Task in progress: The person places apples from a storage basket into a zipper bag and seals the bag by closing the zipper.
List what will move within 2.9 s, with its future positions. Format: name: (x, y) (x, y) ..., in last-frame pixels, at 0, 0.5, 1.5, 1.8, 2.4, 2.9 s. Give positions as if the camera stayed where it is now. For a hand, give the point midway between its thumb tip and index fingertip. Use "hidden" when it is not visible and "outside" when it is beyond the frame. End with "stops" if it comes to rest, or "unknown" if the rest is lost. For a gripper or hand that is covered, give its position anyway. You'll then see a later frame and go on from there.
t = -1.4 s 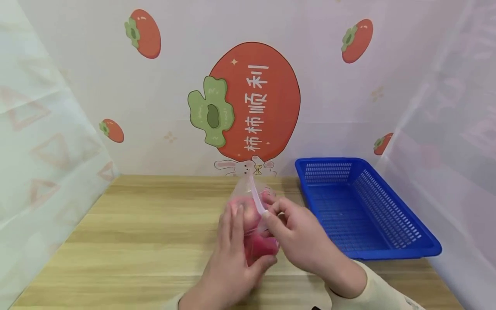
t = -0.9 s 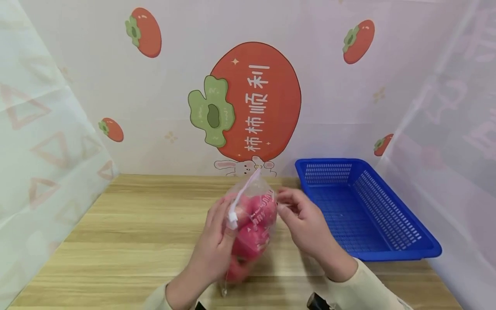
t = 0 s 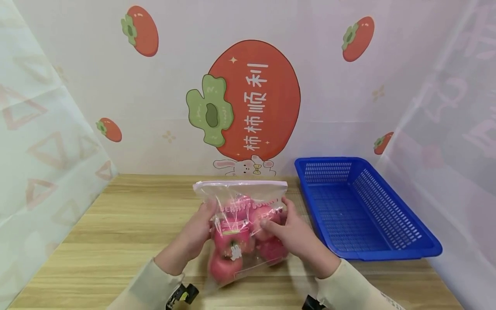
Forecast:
clear zipper bag of red apples: (244, 231) (242, 221) (245, 220) (244, 220) (244, 220) hidden
left hand: (215, 200) (241, 233) (245, 231) stops
right hand: (272, 208) (264, 220) (255, 240) stops

